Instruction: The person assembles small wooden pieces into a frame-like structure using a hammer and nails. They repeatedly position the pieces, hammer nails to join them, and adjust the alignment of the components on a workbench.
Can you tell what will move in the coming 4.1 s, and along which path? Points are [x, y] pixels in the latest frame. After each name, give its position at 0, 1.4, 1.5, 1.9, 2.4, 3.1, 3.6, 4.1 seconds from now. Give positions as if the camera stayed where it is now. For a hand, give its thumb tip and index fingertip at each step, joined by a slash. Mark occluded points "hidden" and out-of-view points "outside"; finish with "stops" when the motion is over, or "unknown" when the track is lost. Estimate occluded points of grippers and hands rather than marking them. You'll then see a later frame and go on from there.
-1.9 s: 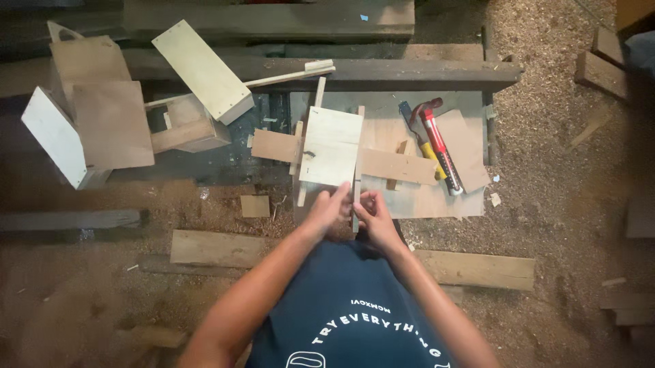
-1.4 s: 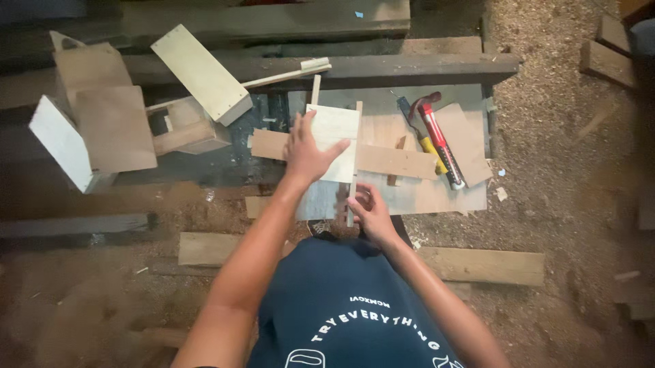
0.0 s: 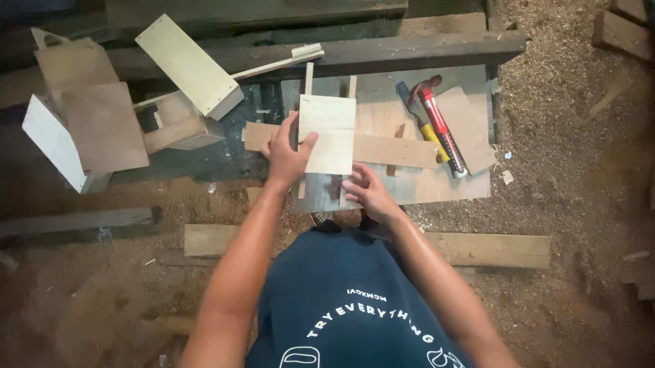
pale plywood panel with nailed strip: [326, 135] [323, 134] [319, 136] [255, 181] [251, 220] [316, 171] [279, 175] [281, 182]
narrow wooden strip: [349, 141] [345, 133] [343, 132] [370, 105] [324, 136] outside [348, 79] [349, 136]
long brown plywood frame assembly: [354, 147] [354, 147] [354, 147] [354, 147] [335, 151] [321, 12] [328, 28] [328, 28]
left hand: [315, 138]/[297, 114] [309, 134]/[294, 120] [306, 137]/[291, 120] [233, 185]/[238, 176] [231, 227]/[242, 221] [294, 166]/[302, 167] [259, 177]/[263, 177] [261, 182]/[267, 182]
right hand: [346, 183]/[348, 165] [344, 184]/[346, 165] [342, 187]/[345, 166] [377, 161]/[384, 139] [346, 164]/[351, 131] [337, 20]/outside [356, 118]/[361, 108] [355, 160]/[361, 159]

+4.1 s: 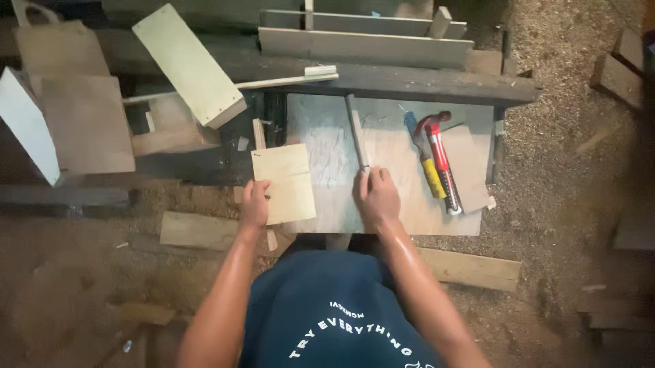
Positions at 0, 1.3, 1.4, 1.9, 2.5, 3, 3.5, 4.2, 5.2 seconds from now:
pale plywood panel with nailed strip: [283, 184] [324, 166] [329, 164] [331, 160] [328, 161] [327, 161] [330, 156] [329, 156] [345, 156]
narrow wooden strip: [360, 148] [356, 158] [359, 156] [359, 156] [352, 157] [352, 155] [354, 152] [353, 153] [350, 160]
left hand: [264, 182]/[269, 182] [306, 157]/[302, 152] [309, 155]/[306, 152] [310, 150]/[309, 152] [309, 152]/[307, 154] [309, 155]/[307, 154] [333, 157]/[301, 132] [335, 156]/[302, 132] [363, 158]/[357, 122]
right hand: [364, 174]/[369, 173] [347, 187]/[362, 167] [350, 187]/[362, 168] [356, 185]/[357, 171] [355, 190]/[349, 174] [353, 184]/[358, 158] [346, 201]/[355, 172] [342, 202]/[352, 176] [339, 204]/[355, 181]

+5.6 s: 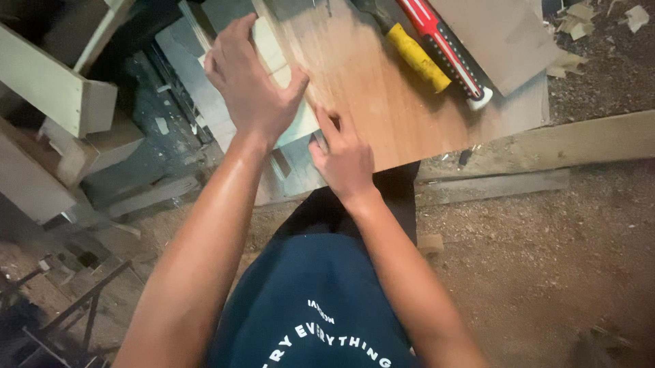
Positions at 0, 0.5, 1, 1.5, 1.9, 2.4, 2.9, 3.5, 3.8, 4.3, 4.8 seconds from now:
pale plywood panel with nailed strip: [268, 82] [268, 82] [254, 98] [252, 87] [251, 91] [255, 94] [253, 91] [266, 80] [271, 84] [263, 87] [267, 84]
narrow wooden strip: [295, 77] [293, 76] [278, 74] [276, 69] [279, 72] [282, 72] [280, 66] [283, 65] [287, 73] stops
left hand: [302, 70]/[251, 17] [299, 68]/[247, 19] [301, 78]/[240, 22] [295, 70]/[237, 15] [293, 72]/[235, 16] [298, 71]/[242, 15] [236, 52]/[202, 13] [290, 159]/[225, 112] [293, 164]/[241, 112] [292, 167]/[226, 106] [295, 165]/[230, 103]
right hand: [314, 141]/[317, 103] [313, 145]/[320, 115] [316, 166]/[316, 136] [318, 155]/[320, 124] [319, 154]/[314, 127] [318, 153]/[316, 132] [316, 153]/[317, 127] [336, 161]/[336, 129] [336, 160]/[331, 125] [337, 160]/[332, 119] [336, 160]/[332, 119]

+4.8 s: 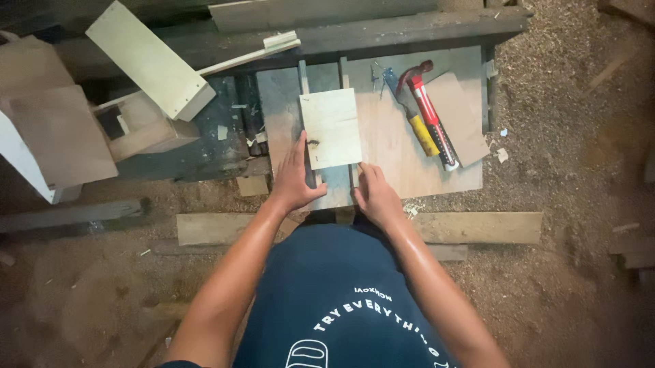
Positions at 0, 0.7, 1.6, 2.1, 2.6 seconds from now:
left hand: [325, 186]/[302, 132] [325, 176]/[294, 129] [360, 146]/[349, 104] [346, 137]/[349, 106] [346, 139]/[345, 107]
right hand: [356, 190]/[363, 162] [354, 191]/[361, 162] [346, 186]/[362, 159] [351, 190]/[359, 167] [378, 113]/[385, 112]

